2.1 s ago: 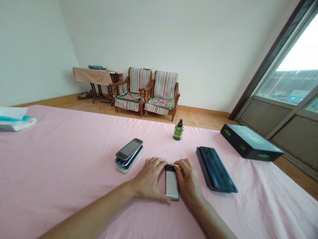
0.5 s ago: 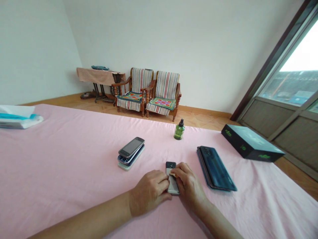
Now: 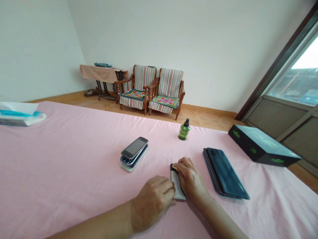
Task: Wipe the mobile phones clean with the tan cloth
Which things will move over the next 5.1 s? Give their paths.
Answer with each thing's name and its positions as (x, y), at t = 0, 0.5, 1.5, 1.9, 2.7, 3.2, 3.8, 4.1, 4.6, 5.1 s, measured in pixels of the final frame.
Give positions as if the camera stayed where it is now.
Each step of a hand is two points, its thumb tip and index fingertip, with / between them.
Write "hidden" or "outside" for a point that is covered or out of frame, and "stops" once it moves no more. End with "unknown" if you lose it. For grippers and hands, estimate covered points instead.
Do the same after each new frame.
tan cloth: (175, 168) (176, 171) (182, 169) (174, 170) (181, 170) (182, 176) (176, 168) (178, 175) (176, 167) (180, 186)
right hand: (180, 168)/(172, 171) (181, 171)/(172, 174) (185, 169)/(178, 170) (178, 170)/(169, 171) (186, 173)/(178, 175) (185, 177)/(180, 179) (179, 169)/(173, 171) (182, 178)/(177, 182) (180, 168)/(173, 171) (183, 188)/(175, 192)

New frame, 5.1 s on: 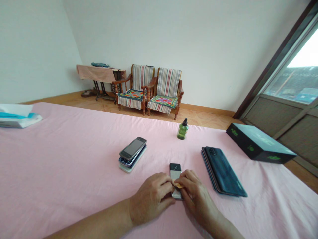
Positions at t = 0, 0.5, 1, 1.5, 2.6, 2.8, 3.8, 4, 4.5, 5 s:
tan cloth: (178, 186) (179, 174) (174, 174) hidden (183, 178) (184, 190) (175, 179) (177, 190) (175, 167) (172, 187)
left hand: (175, 199)/(174, 198) (176, 200)/(175, 198) (176, 199)/(175, 198) (177, 200)/(176, 197) (177, 200)/(175, 198) (177, 199)/(176, 198) (175, 200)/(176, 195) (177, 202)/(176, 185) (174, 205)/(172, 161) (175, 207)/(177, 171)
right hand: (181, 187)/(174, 192) (182, 174)/(176, 179) (180, 176)/(173, 180) (173, 177)/(167, 182) (185, 180)/(180, 185) (188, 193)/(180, 196) (179, 179)/(171, 184) (180, 192)/(172, 196) (177, 168)/(172, 171) (177, 187)/(170, 192)

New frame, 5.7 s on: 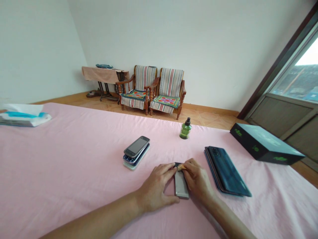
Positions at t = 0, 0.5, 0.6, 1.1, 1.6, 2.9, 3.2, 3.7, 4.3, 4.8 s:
tan cloth: (181, 167) (178, 196) (178, 197) (193, 205) (188, 164) (185, 180) (190, 181) (195, 179) stops
silver keypad phone: (181, 182) (180, 177) (181, 178) (181, 180) (181, 181) (175, 172) (173, 170) (178, 177) (181, 178) (178, 180)
left hand: (179, 205)/(180, 168) (177, 204)/(180, 170) (175, 203)/(180, 170) (178, 202)/(180, 170) (178, 204)/(181, 170) (178, 180)/(184, 173) (174, 173)/(176, 169) (181, 182)/(184, 175) (184, 187)/(189, 169) (183, 193)/(189, 172)
right hand: (185, 169)/(180, 173) (184, 198)/(174, 202) (182, 199)/(173, 204) (191, 204)/(192, 214) (186, 165)/(181, 165) (180, 180)/(178, 179) (182, 176)/(182, 179) (189, 172)/(187, 173) (189, 174)/(186, 174) (190, 175)/(187, 175)

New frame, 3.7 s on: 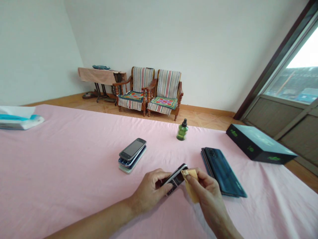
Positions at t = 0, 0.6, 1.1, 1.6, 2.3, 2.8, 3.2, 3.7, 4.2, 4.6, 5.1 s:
tan cloth: (191, 182) (190, 182) (191, 181) (193, 178) (191, 171) (178, 184) (180, 194) (190, 176) (180, 187) (211, 172) (220, 169)
silver keypad phone: (174, 180) (176, 180) (174, 183) (171, 182) (176, 189) (172, 183) (171, 174) (179, 190) (172, 179) (178, 181) (199, 166)
left hand: (177, 185)/(180, 178) (180, 191)/(185, 171) (178, 197)/(185, 174) (171, 196)/(177, 180) (180, 205)/(179, 185) (176, 197)/(174, 183) (171, 185)/(169, 178) (179, 209)/(180, 189) (173, 194)/(172, 183) (176, 180)/(178, 178) (194, 161)/(194, 163)
right hand: (185, 175)/(183, 176) (185, 177)/(182, 177) (186, 178)/(183, 178) (189, 174)/(187, 175) (187, 172)/(185, 169) (177, 184)/(173, 186) (176, 193)/(172, 198) (189, 171)/(189, 170) (177, 187)/(175, 193) (212, 164)/(213, 163) (221, 161)/(221, 160)

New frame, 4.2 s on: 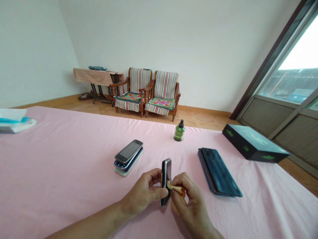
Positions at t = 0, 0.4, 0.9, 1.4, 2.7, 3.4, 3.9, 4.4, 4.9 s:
tan cloth: (176, 189) (207, 172) (216, 170) (215, 171) (200, 178) (202, 176) (200, 176) (189, 177) (181, 176)
silver keypad phone: (166, 182) (170, 182) (191, 166) (195, 165) stops
gray touchscreen phone: (129, 151) (129, 151) (129, 151) (129, 151) (129, 151) (147, 155) (161, 177) (174, 192) (176, 196)
left hand: (169, 196)/(168, 185) (173, 181)/(174, 180) (191, 162)/(191, 164) (195, 172)/(194, 168) (148, 156)/(150, 139) (147, 160)/(147, 143) (161, 187)/(161, 162) (173, 226)/(172, 172) (180, 234)/(178, 185)
right hand: (173, 189)/(171, 195) (208, 164)/(209, 164) (217, 161)/(217, 161) (217, 162)/(216, 162) (195, 175)/(192, 175) (196, 173)/(194, 175) (196, 173)/(194, 175) (188, 177)/(185, 179) (182, 177)/(177, 180)

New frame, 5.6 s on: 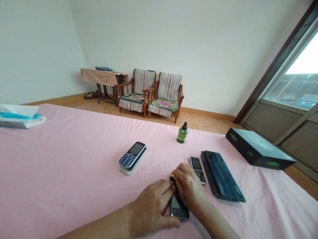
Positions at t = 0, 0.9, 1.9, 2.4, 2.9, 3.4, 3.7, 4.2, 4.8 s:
tan cloth: (174, 177) (177, 175) (174, 174) (185, 175) (187, 190) (189, 177) (182, 175) (175, 174) (174, 197)
left hand: (184, 233)/(180, 196) (186, 231)/(182, 195) (185, 230)/(181, 195) (184, 229)/(180, 192) (183, 231)/(179, 192) (184, 229)/(181, 192) (182, 229)/(180, 191) (180, 225)/(174, 170) (178, 224)/(174, 167)
right hand: (178, 175)/(173, 181) (179, 174)/(174, 180) (177, 175)/(172, 180) (188, 174)/(185, 182) (193, 190)/(190, 199) (192, 179)/(187, 185) (186, 175)/(181, 180) (180, 174)/(174, 179) (175, 197)/(173, 204)

